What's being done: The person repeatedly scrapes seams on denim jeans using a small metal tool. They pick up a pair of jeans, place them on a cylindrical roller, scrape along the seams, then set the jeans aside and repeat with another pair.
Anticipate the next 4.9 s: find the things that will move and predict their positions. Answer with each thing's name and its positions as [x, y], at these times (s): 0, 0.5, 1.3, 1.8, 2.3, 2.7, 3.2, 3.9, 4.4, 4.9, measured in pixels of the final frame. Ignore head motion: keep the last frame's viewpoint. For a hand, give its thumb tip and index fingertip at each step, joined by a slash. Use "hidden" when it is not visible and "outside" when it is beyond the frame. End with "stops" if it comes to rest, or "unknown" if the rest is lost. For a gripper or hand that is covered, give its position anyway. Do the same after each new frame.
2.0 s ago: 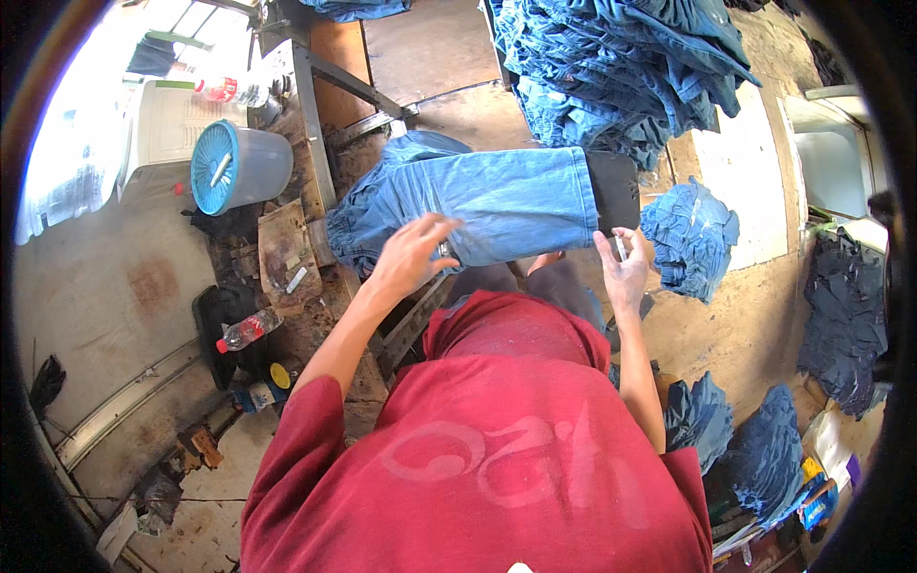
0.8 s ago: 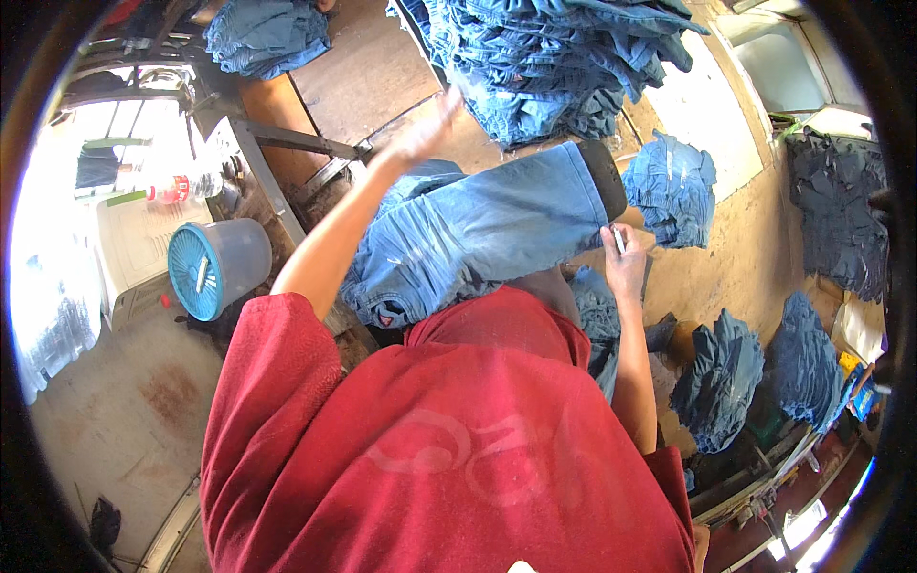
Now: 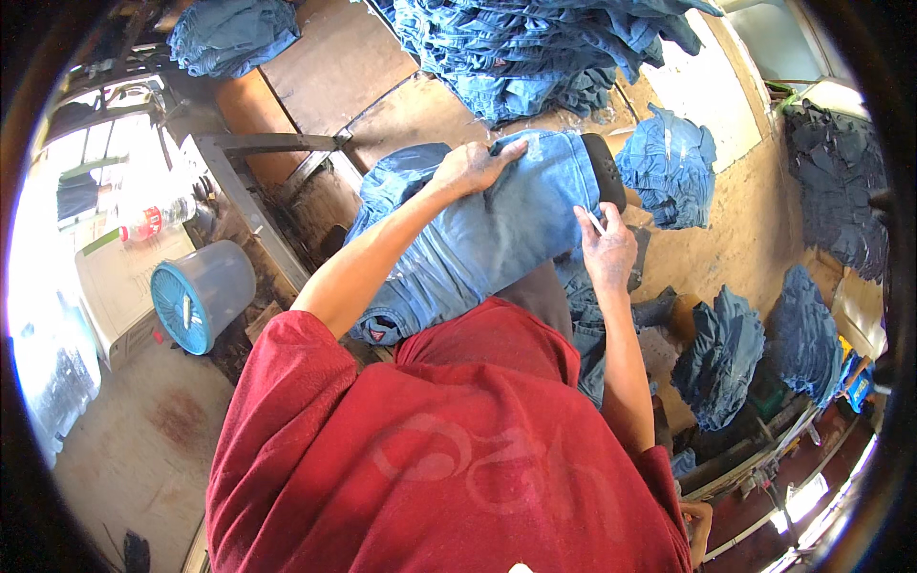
blue denim jeans with red triangle patch: [480, 236] [487, 233] [489, 233] [489, 231] [496, 229] stops
small white-handled metal scraper: [598, 221] [522, 210] [525, 255] [510, 215] [527, 245] [520, 236] [520, 233] [526, 237] [525, 234] [537, 241]
left hand: [516, 144]/[483, 158] [522, 128]/[502, 145] [521, 126]/[496, 147] [519, 126]/[503, 139] stops
right hand: [580, 210]/[601, 209] [533, 218]/[538, 208] [529, 264]/[524, 245] [513, 220]/[512, 209] [527, 252]/[525, 240] [526, 251]/[520, 235] [526, 246]/[524, 235] [528, 244]/[527, 235] [529, 242]/[529, 237] [538, 240]/[540, 226]

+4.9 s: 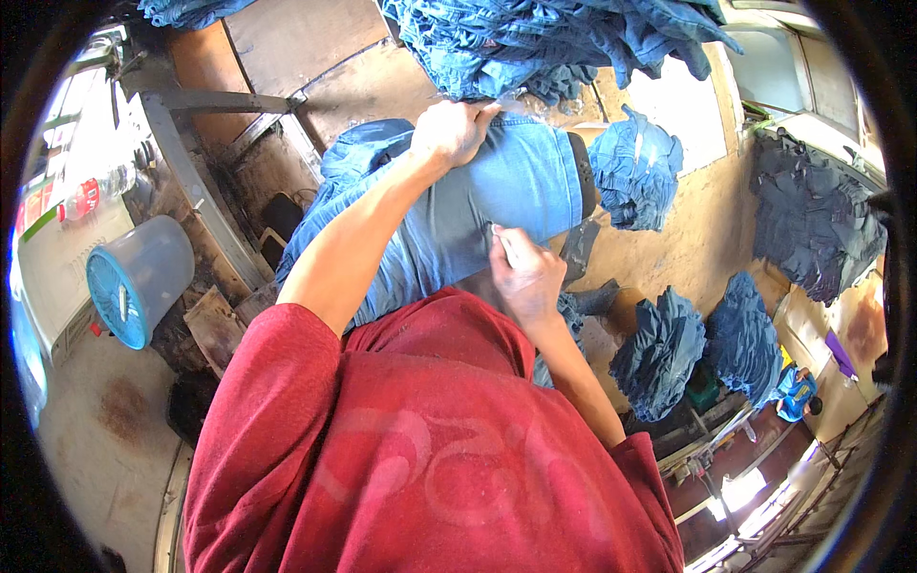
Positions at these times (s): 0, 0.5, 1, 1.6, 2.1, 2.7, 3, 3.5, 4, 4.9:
blue denim jeans with red triangle patch: [458, 212] [443, 202] [446, 205] [435, 208] [427, 193] [422, 208] [419, 219] [431, 211] [432, 216] [430, 208]
small white-handled metal scraper: [502, 239] [510, 221] [534, 205] [503, 206] [519, 194] [524, 210] [518, 244] [602, 233] [518, 247] [540, 246]
left hand: [498, 110]/[471, 123] [451, 250]/[440, 231] [444, 233]/[435, 229] [447, 265]/[440, 256] [445, 231]/[436, 226] [487, 241]/[480, 213] [444, 223]/[475, 214] [480, 222]/[480, 233] stops
right hand: [503, 239]/[506, 224] [500, 219]/[506, 202] [525, 202]/[540, 202] [480, 203]/[475, 207] [484, 197]/[479, 198] [496, 221]/[487, 210] [484, 252]/[492, 238] [594, 231]/[599, 231] [497, 243]/[500, 233] [513, 238]/[510, 244]

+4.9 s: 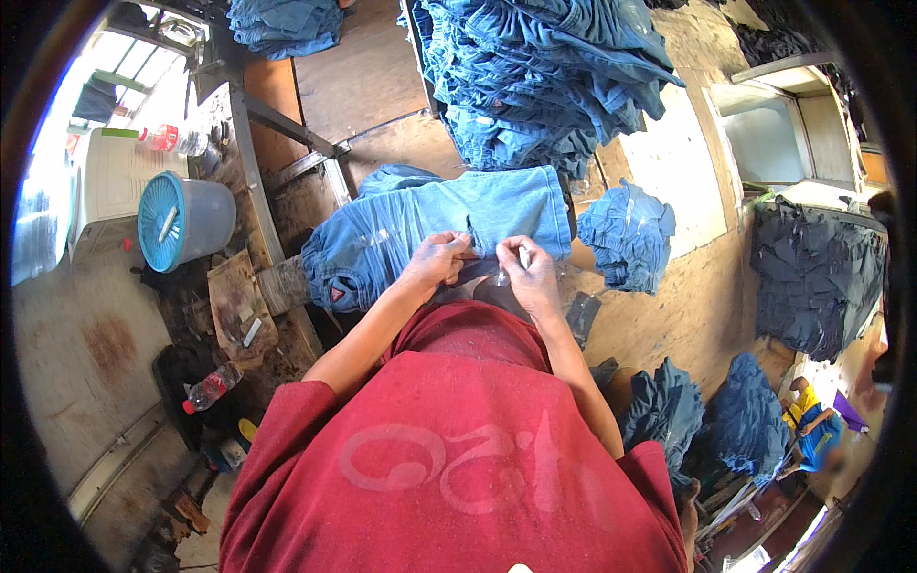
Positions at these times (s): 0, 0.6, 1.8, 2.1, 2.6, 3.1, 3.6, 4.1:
small white-handled metal scraper: [523, 256] [524, 252] [523, 258] [566, 264] [480, 273] [480, 256] [468, 280] [471, 275]
left hand: [470, 234]/[472, 244] [470, 249]/[467, 260] [480, 260]/[479, 265] [458, 276]/[470, 221] [445, 287]/[470, 221] [440, 286]/[473, 226] [441, 287]/[474, 223] [456, 283]/[478, 233]
right hand: [500, 246]/[499, 255] [504, 241]/[508, 261] [503, 247]/[512, 267] [554, 260]/[557, 253] [482, 270]/[488, 271] [470, 268]/[475, 264] [476, 277]/[483, 273] [486, 279]/[485, 272]

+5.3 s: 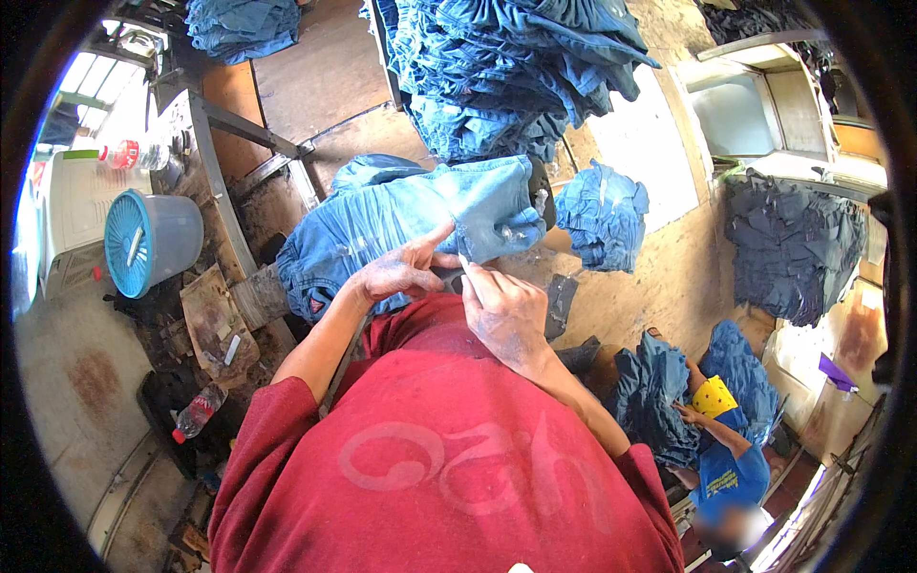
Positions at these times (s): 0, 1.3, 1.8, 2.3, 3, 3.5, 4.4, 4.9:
blue denim jeans with red triangle patch: [408, 222] [427, 230] [387, 227] [528, 205] [647, 12] outside stops
blue denim jeans with elastic waist: [602, 213] [602, 213] [602, 213] [602, 213] [602, 213] [611, 206] [699, 182] [491, 197]
small white-handled metal scraper: [467, 271] [577, 215] [530, 238] [655, 232] [806, 247] [598, 235] [682, 250] [470, 288]
left hand: [438, 291]/[457, 219] [366, 225]/[365, 194] [259, 238]/[260, 226] [489, 183]/[491, 182] unknown
right hand: [475, 273]/[477, 259] [569, 221]/[572, 220] [517, 235]/[527, 237] [660, 221]/[655, 224] [799, 243]/[796, 243] [593, 250]/[602, 240] [669, 237]/[676, 240] [468, 298]/[477, 295]

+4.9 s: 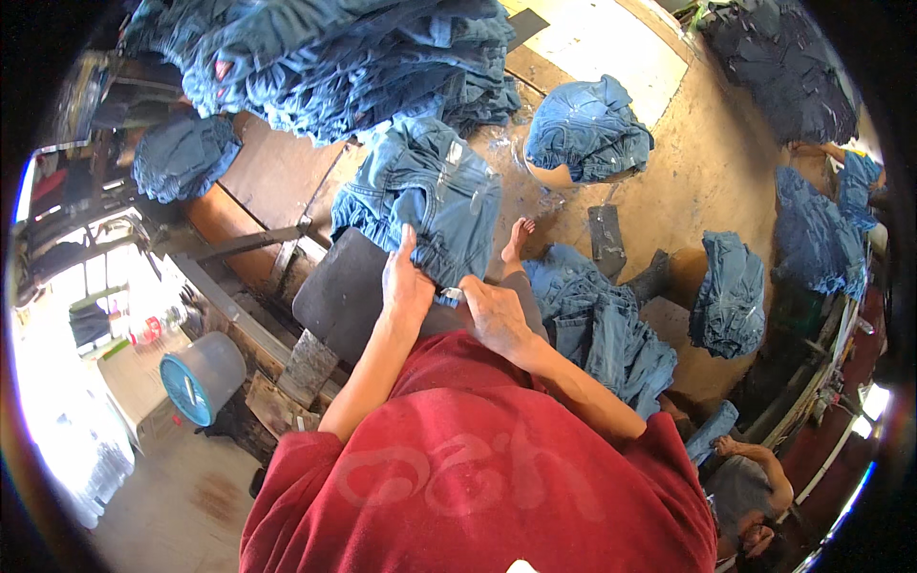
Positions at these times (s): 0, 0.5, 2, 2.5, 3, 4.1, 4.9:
blue denim jeans with elastic waist: [423, 201] [417, 236] [398, 249] [402, 245] [393, 256] [393, 256] [396, 249]
small white-handled metal scraper: [453, 294] [520, 213] [534, 149] [547, 144] [544, 127] [533, 116] [518, 139]
small white label: [454, 152] [401, 226] [407, 256] [317, 224] [166, 287] [301, 435] hidden
left hand: [405, 223]/[421, 218] [318, 299]/[338, 281] [379, 295]/[350, 282] [313, 248]/[291, 232] [191, 298]/[183, 302] [311, 396]/[285, 405] [378, 292]/[339, 272]
right hand: [457, 303]/[462, 297] [468, 232]/[507, 205] [506, 147]/[529, 140] [517, 159]/[535, 152] [519, 142]/[533, 142] [508, 130]/[525, 126] [491, 167]/[510, 139]

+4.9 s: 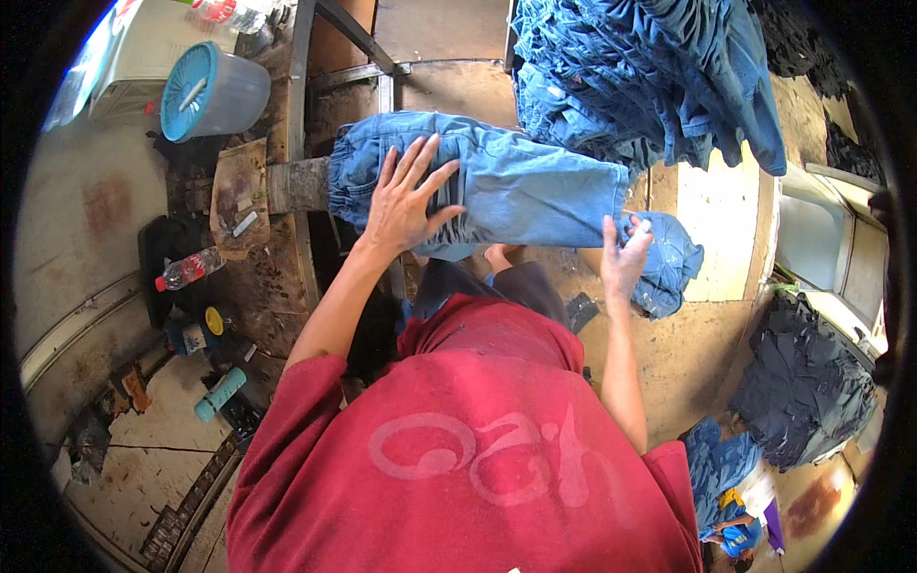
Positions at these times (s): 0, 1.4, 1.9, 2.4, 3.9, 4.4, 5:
small white-handled metal scraper: [640, 229] [641, 238] [489, 175] [484, 210] [492, 181] [495, 179] [496, 187]
left hand: [447, 199]/[443, 152] [506, 150]/[503, 142] [500, 153]/[508, 146] stops
right hand: [607, 221]/[634, 221] [609, 224]/[622, 231] [488, 176]/[493, 164] [485, 221]/[488, 199] [493, 192]/[495, 180] stops

